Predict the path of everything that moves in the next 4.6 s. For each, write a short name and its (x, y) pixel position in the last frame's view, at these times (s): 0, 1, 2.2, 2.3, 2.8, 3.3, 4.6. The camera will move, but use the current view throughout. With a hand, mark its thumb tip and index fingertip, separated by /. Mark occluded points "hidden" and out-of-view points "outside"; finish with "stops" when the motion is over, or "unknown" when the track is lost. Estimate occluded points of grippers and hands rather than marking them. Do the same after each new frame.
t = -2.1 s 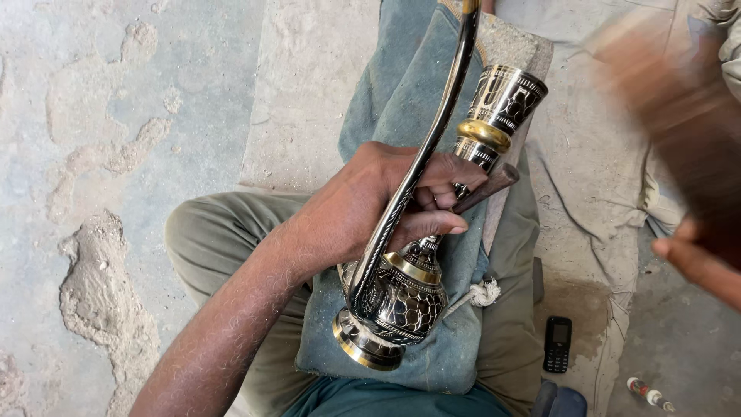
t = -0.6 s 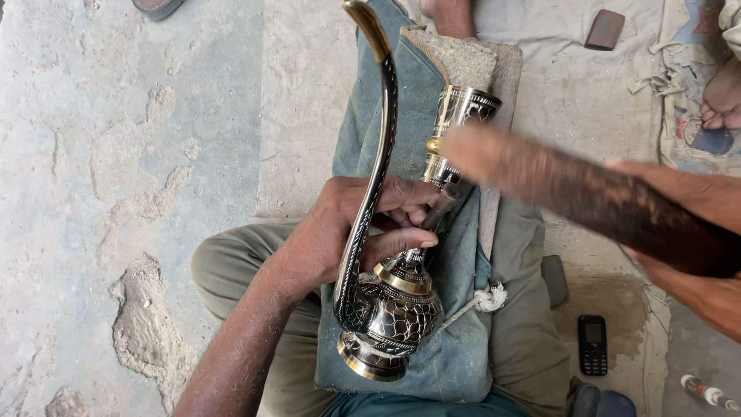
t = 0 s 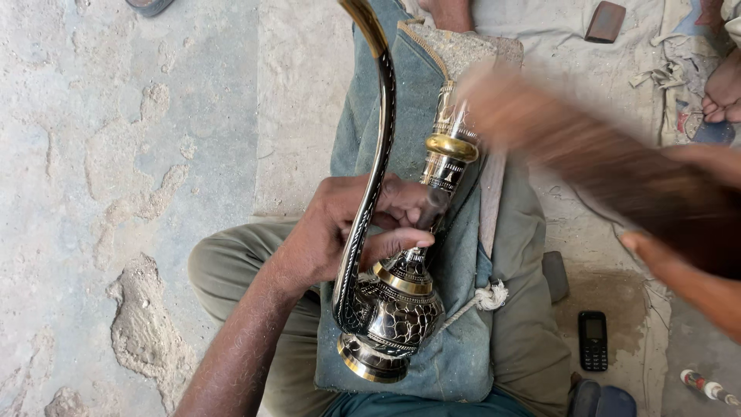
metal chisel: (433, 208) (398, 199) (222, 371) (241, 363) (191, 395) (260, 229) (438, 152)
wooden mallet stick: (602, 164) (684, 162) (531, 283) (540, 280) (544, 284) (534, 291) outside
engraved metal ewer: (412, 250) (398, 256) (433, 294) (433, 294) (433, 294) (433, 294) (386, 258)
left hand: (424, 243)/(434, 194) (401, 227)/(412, 188) (270, 357)/(248, 344) (279, 355)/(258, 344) (263, 376)/(234, 366) (290, 251)/(278, 218) (432, 198)/(436, 138)
right hand: (653, 218)/(682, 221) (631, 258)/(657, 248) (506, 293)/(513, 276) (508, 291)/(513, 273) (515, 294)/(520, 278) (507, 298)/(513, 281) (707, 254)/outside

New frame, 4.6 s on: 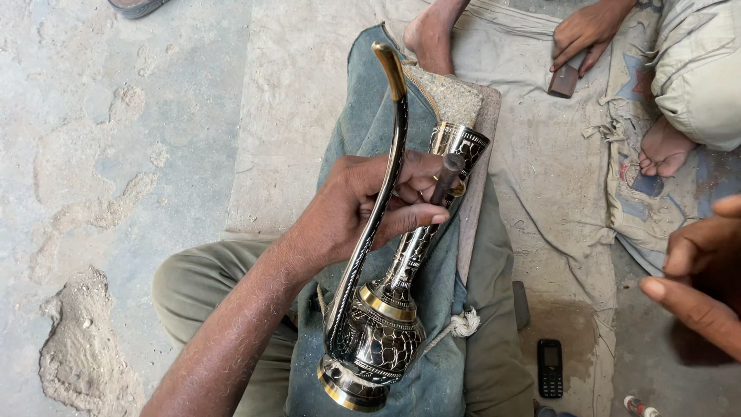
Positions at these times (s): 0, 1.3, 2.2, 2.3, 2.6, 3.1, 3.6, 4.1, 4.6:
metal chisel: (447, 181) (451, 175) (454, 168) (458, 169) (455, 170) (456, 171) (453, 171) (444, 171) (453, 167)
wooden mallet stick: (716, 313) (593, 188) (698, 219) (688, 180) (669, 108) (686, 102) (704, 95) (657, 123) (637, 123)
left hand: (440, 221)/(445, 168) (445, 210)/(450, 156) (446, 211)/(450, 156) (450, 214)/(453, 158) (447, 215)/(451, 158) (448, 215)/(451, 160) (445, 213)/(451, 155) stops
right hand: (649, 279)/(676, 251) (630, 218)/(652, 176) (642, 195)/(662, 191) (646, 182)/(657, 189) (640, 178)/(648, 179) (638, 173)/(647, 165) (638, 173)/(648, 155) (640, 187)/(654, 160) (631, 183)/(644, 147)

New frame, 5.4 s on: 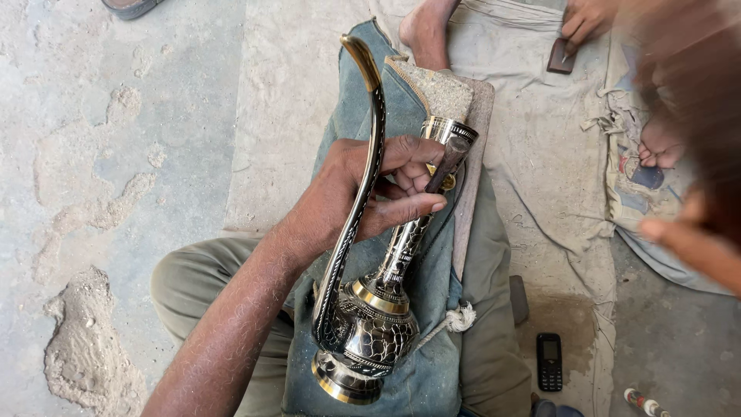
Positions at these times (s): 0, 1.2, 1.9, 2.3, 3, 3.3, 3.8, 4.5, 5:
metal chisel: (447, 164) (441, 203) (440, 200) (444, 194) (449, 191) (453, 188) (450, 196) stops
wooden mallet stick: (700, 104) (689, 301) (583, 208) (604, 181) (689, 281) (697, 223) (593, 202) (690, 238) (617, 189)
engraved metal ewer: (391, 270) (401, 264) (405, 258) (404, 257) (400, 259) (403, 259) (399, 263) stops
left hand: (438, 207)/(443, 148) (430, 243)/(438, 194) (431, 237)/(443, 190) (431, 235)/(442, 185) (434, 236)/(445, 185) (439, 235)/(453, 180) (435, 236)/(443, 188) (433, 236)/(448, 182) (431, 236)/(444, 187)
right hand: (631, 239)/(638, 155) (610, 317)/(632, 265) (593, 269)/(596, 206) (605, 266)/(596, 187) (602, 252)/(606, 206) (598, 248)/(607, 204) (618, 231)/(616, 191) (607, 228)/(621, 179) (607, 235)/(626, 190)

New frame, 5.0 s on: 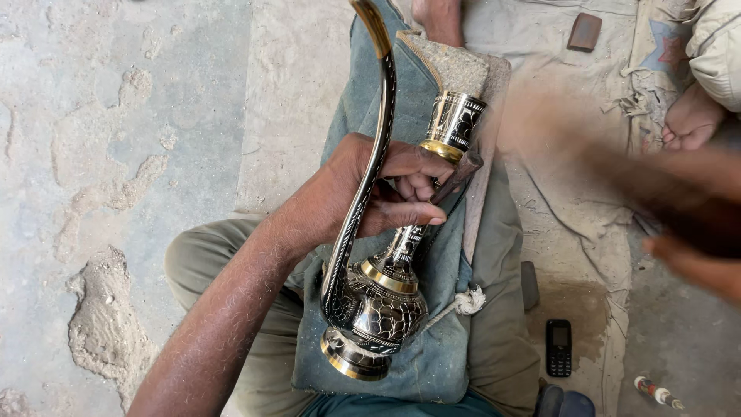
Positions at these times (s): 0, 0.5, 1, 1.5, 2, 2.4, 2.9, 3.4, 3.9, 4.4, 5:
metal chisel: (456, 180) (457, 185) (468, 194) (465, 195) (463, 188) (433, 166) (438, 178) (449, 176) (447, 176) stops
wooden mallet stick: (637, 180) (706, 266) (607, 214) (637, 201) (596, 223) (618, 289) (714, 209) (734, 110) (734, 113) outside outside
engraved metal ewer: (401, 249) (407, 243) (411, 243) (406, 247) (404, 247) (404, 251) (398, 248) (390, 250) stops
left hand: (438, 222)/(452, 173) (442, 226)/(454, 179) (448, 231)/(461, 193) (443, 234)/(457, 192) (442, 226)/(455, 184) (425, 210)/(436, 161) (433, 217)/(443, 162) (429, 219)/(444, 170) (429, 220)/(446, 170) (428, 217)/(442, 170) (427, 216)/(434, 164)
right hand: (624, 226)/(646, 180) (624, 234)/(652, 214) (636, 241)/(610, 234) (650, 266)/(645, 228) (620, 275)/(624, 221) (528, 308)/(542, 292) (616, 277)/(637, 238) (686, 243)/(689, 217) (698, 210)/(713, 178) (696, 212)/(710, 182) (695, 205)/(726, 183)

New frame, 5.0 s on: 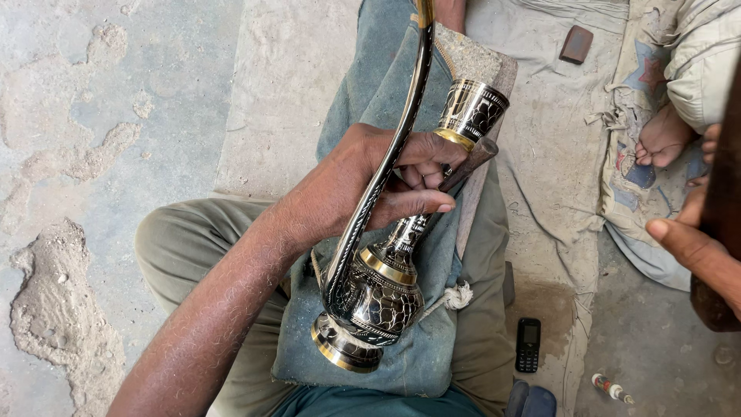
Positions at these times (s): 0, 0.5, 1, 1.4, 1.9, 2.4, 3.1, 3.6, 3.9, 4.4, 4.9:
metal chisel: (469, 166) (473, 163) (472, 170) (469, 170) (461, 181) (462, 170) (460, 169) (447, 172) (452, 173) (450, 161) (465, 163)
wooden mallet stick: (725, 197) (704, 272) (651, 139) (615, 190) (611, 203) (620, 160) (656, 134) (683, 128) (663, 143) (672, 132) (627, 169)
left hand: (446, 209)/(459, 157) (448, 209)/(462, 156) (448, 210)/(465, 160) (445, 215)/(459, 170) (443, 218)/(459, 176) (444, 213)/(457, 162) (446, 209)/(458, 155) (438, 208)/(452, 156) (434, 215)/(443, 165) (437, 209)/(453, 155) (449, 207)/(458, 155)
right hand: (648, 217)/(671, 199) (676, 211)/(688, 224) (627, 232)/(653, 174) (626, 233)/(655, 182) (629, 225)/(680, 176) (625, 237)/(643, 196) (635, 226)/(654, 203) (623, 240)/(646, 214) (617, 253)/(644, 225) (626, 256)/(661, 216) (622, 232)/(676, 185)

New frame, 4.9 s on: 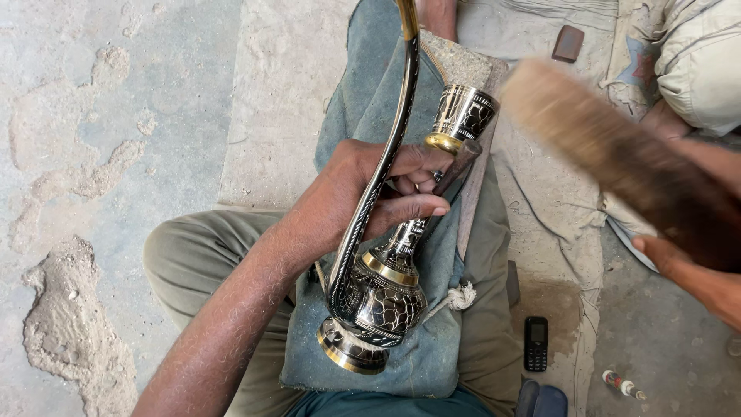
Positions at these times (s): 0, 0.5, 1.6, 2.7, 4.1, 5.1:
metal chisel: (457, 168) (454, 177) (456, 175) (455, 172) (462, 172) (448, 183)
wooden mallet stick: (625, 164) (596, 185) (706, 133) (700, 114) (627, 169) (673, 152)
right hand: (623, 228)/(676, 178) (626, 232)/(661, 198) (631, 227)/(647, 194) (634, 226)/(655, 206) (630, 239)/(647, 206) (654, 254)/(672, 233)

